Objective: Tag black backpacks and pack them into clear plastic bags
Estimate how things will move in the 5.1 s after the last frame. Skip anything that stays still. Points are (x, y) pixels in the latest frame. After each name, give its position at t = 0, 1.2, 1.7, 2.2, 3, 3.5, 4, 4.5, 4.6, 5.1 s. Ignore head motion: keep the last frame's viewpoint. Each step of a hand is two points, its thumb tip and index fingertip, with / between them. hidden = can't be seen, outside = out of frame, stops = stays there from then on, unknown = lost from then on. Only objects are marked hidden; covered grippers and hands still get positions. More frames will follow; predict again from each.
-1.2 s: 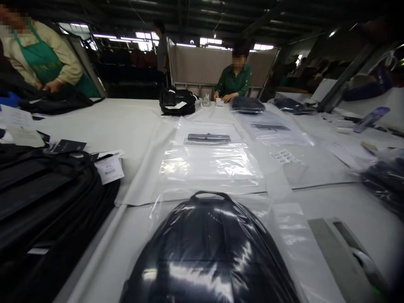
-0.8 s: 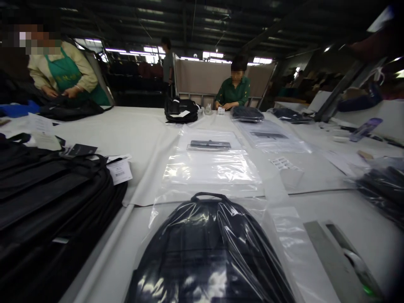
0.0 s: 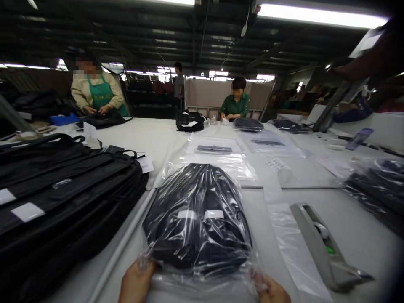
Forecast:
black backpack in clear plastic bag: (198, 221) (200, 222) (200, 225) (198, 229) (197, 213) stops
left hand: (155, 251)/(154, 255) outside unknown
right hand: (255, 268)/(250, 273) outside unknown

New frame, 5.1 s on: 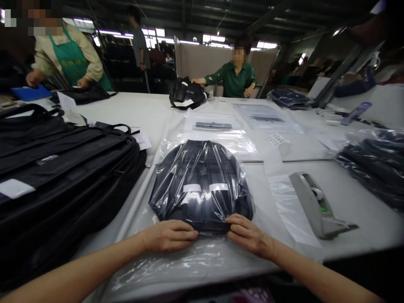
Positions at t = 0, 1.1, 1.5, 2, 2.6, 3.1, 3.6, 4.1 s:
left hand: (183, 246)/(196, 254) (190, 250)/(197, 247) (186, 254)/(190, 253) (188, 233)/(195, 231) (192, 203)/(192, 218) (192, 207)/(191, 214) (194, 203)/(191, 214) (195, 199)/(191, 215)
right hand: (234, 237)/(228, 238) (236, 262)/(235, 250) (242, 250)/(239, 248) (243, 229)/(235, 225) (233, 201)/(234, 212) (228, 196)/(235, 202) (258, 242)/(256, 217) (262, 194)/(258, 196)

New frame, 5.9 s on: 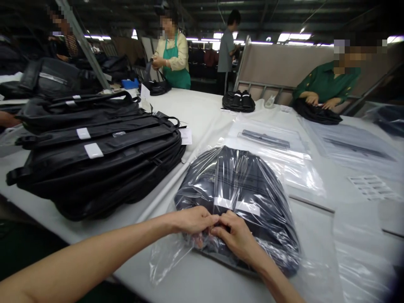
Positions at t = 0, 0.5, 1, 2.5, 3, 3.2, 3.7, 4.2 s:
black backpack in clear plastic bag: (235, 207) (238, 209) (234, 205) (229, 199) (227, 199) (228, 199) (225, 198) (234, 197)
left hand: (224, 217)/(211, 237) (148, 291)/(168, 210) (168, 204)/(166, 221) (252, 254)/(258, 249) (246, 252)/(258, 244) (244, 251)/(255, 243) (245, 246)/(258, 243) (247, 243)/(258, 241)
right hand: (214, 229)/(213, 234) (217, 228)/(219, 236) (219, 221)/(217, 229) (269, 244)/(267, 231) (269, 232)/(273, 235) (274, 227)/(283, 236) (297, 224)/(289, 225) outside

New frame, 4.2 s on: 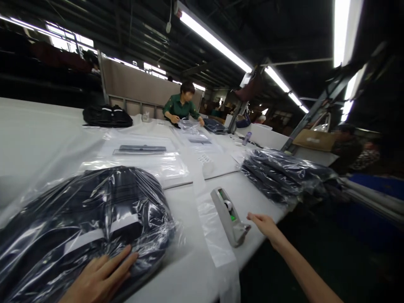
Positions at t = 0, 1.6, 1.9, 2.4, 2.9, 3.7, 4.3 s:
black backpack in clear plastic bag: (95, 234) (88, 247) (89, 245) (90, 246) (89, 248) (79, 246) (71, 255)
strip of clear tape: hidden hidden (118, 254) (126, 235) (116, 241) hidden hidden
left hand: (124, 271)/(137, 255) (122, 279)/(132, 265) (121, 280)/(133, 263) (124, 279)/(131, 266) (122, 283)/(131, 267) outside outside

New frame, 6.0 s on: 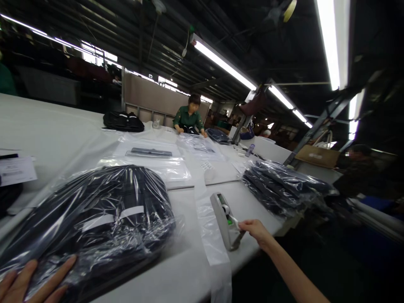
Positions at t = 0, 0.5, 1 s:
strip of clear tape: (234, 221) (243, 248) hidden
right hand: (239, 223)/(240, 230) (244, 245)/(244, 253) unknown

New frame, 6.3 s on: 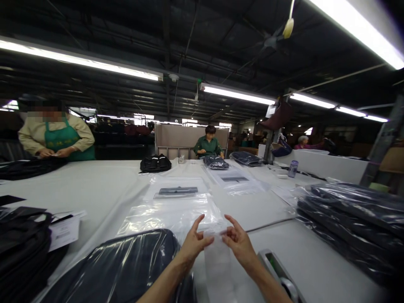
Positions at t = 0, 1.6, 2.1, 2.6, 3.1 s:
black backpack in clear plastic bag: (120, 271) (120, 271) (120, 271) outside outside
sheet of small label stickers: (213, 229) (216, 213) (213, 211) (208, 213) (208, 213)
small white label sticker: hidden hidden hidden (208, 216) (152, 249)
left hand: (214, 238)/(203, 217) (221, 189)/(221, 193) (218, 219)/(210, 208) outside outside/(119, 301)

